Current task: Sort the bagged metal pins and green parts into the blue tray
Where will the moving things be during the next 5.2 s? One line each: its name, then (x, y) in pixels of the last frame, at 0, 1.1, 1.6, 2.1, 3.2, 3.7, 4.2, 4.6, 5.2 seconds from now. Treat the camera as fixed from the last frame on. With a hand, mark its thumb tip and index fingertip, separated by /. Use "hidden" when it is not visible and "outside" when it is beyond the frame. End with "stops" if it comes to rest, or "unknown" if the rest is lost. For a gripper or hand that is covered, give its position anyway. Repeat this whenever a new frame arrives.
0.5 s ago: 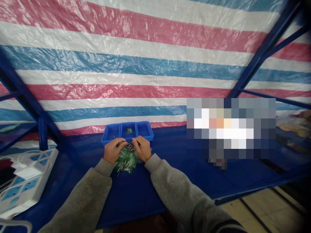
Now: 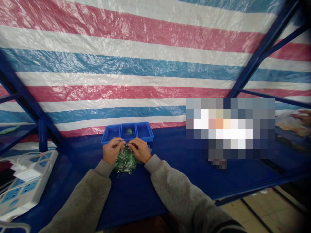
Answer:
small metal pin: (126, 144) (123, 143) (126, 142) (126, 144) (126, 141) (128, 143) (129, 144) (127, 143) (115, 132)
left hand: (124, 142)/(123, 141) (122, 139)/(122, 141) (125, 142)/(126, 142) (124, 142)/(126, 139) (125, 141)/(127, 140) (126, 145)/(128, 144) (127, 144)/(128, 142) (125, 144)/(125, 147) (115, 138)/(116, 136)
right hand: (129, 145)/(128, 146) (133, 142)/(130, 144) (135, 140)/(132, 142) (130, 145)/(127, 144) (132, 142)/(131, 146) stops

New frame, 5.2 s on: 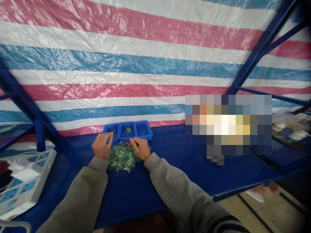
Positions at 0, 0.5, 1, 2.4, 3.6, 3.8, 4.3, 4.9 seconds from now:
left hand: (114, 137)/(115, 135) (115, 136)/(116, 131) (117, 138)/(118, 136) (118, 139)/(120, 138) (119, 140)/(122, 136) (121, 141)/(124, 138) (122, 142)/(124, 141) (124, 144)/(125, 141)
right hand: (131, 141)/(132, 147) (132, 140)/(132, 146) (125, 161)/(124, 160) (122, 167)/(120, 166) (129, 142)/(128, 143) (129, 141)/(129, 143) (131, 139)/(132, 141) (132, 138)/(132, 143)

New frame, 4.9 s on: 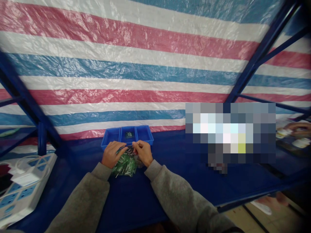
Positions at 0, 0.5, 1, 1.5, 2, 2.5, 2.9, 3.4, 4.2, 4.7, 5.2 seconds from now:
small metal pin: (130, 146) (130, 145) (127, 146) (128, 145) (128, 145) (128, 145) (123, 143) (126, 143) (128, 146) (127, 147) (122, 144)
left hand: (126, 148)/(126, 146) (125, 148)/(127, 148) (124, 146)/(124, 148) (125, 148)/(126, 150) (125, 146)/(125, 147) (125, 146)/(124, 146) (122, 142)/(122, 143) (125, 145)/(126, 144) (125, 146)/(125, 144) (123, 145)/(122, 152) (121, 143)/(122, 143)
right hand: (133, 142)/(133, 148) (133, 143)/(132, 149) (132, 145)/(130, 147) (132, 145)/(130, 145) (132, 145)/(131, 147) (132, 145)/(129, 147) (133, 144)/(131, 148) (134, 143)/(132, 147) (132, 145)/(130, 147) (130, 147)/(129, 149) (132, 145)/(130, 149)

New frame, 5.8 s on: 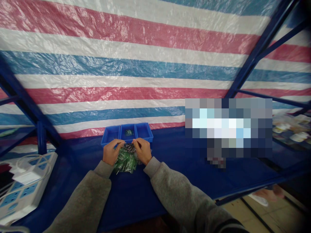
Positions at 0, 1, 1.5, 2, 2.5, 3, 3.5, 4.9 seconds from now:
left hand: (124, 143)/(125, 143) (125, 144)/(126, 145) (125, 143)/(123, 152) (126, 144)/(126, 145) (123, 143)/(123, 149) (124, 143)/(124, 144) stops

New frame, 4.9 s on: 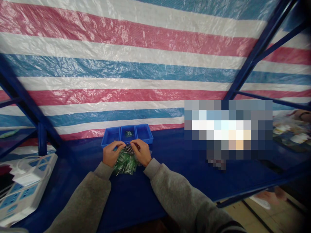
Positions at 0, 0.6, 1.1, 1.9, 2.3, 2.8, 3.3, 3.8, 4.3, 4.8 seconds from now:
left hand: (125, 145)/(125, 145) (126, 146)/(125, 144) (123, 143)/(122, 144) (124, 145)/(126, 141) (124, 144)/(122, 138) (124, 144)/(122, 138) (124, 143)/(124, 143) (125, 145)/(126, 143) (124, 144)/(125, 143) (124, 144)/(123, 150)

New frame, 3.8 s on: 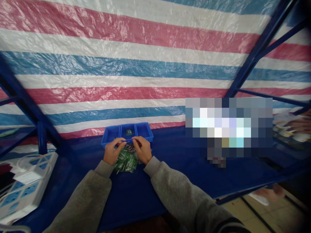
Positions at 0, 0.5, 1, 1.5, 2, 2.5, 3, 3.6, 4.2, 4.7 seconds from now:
left hand: (125, 143)/(126, 141) (124, 143)/(125, 141) (123, 142)/(123, 148) (126, 144)/(125, 143) (124, 143)/(124, 144) (124, 142)/(124, 140) (125, 143)/(124, 144) (125, 143)/(124, 141) (124, 143)/(125, 143) (125, 144)/(125, 144)
right hand: (134, 141)/(131, 140) (132, 143)/(130, 145) (131, 144)/(129, 145) (133, 142)/(131, 145) (131, 143)/(130, 145) (133, 142)/(130, 143) (134, 141)/(131, 142) (129, 146)/(127, 146) (131, 143)/(130, 142) (132, 143)/(130, 144)

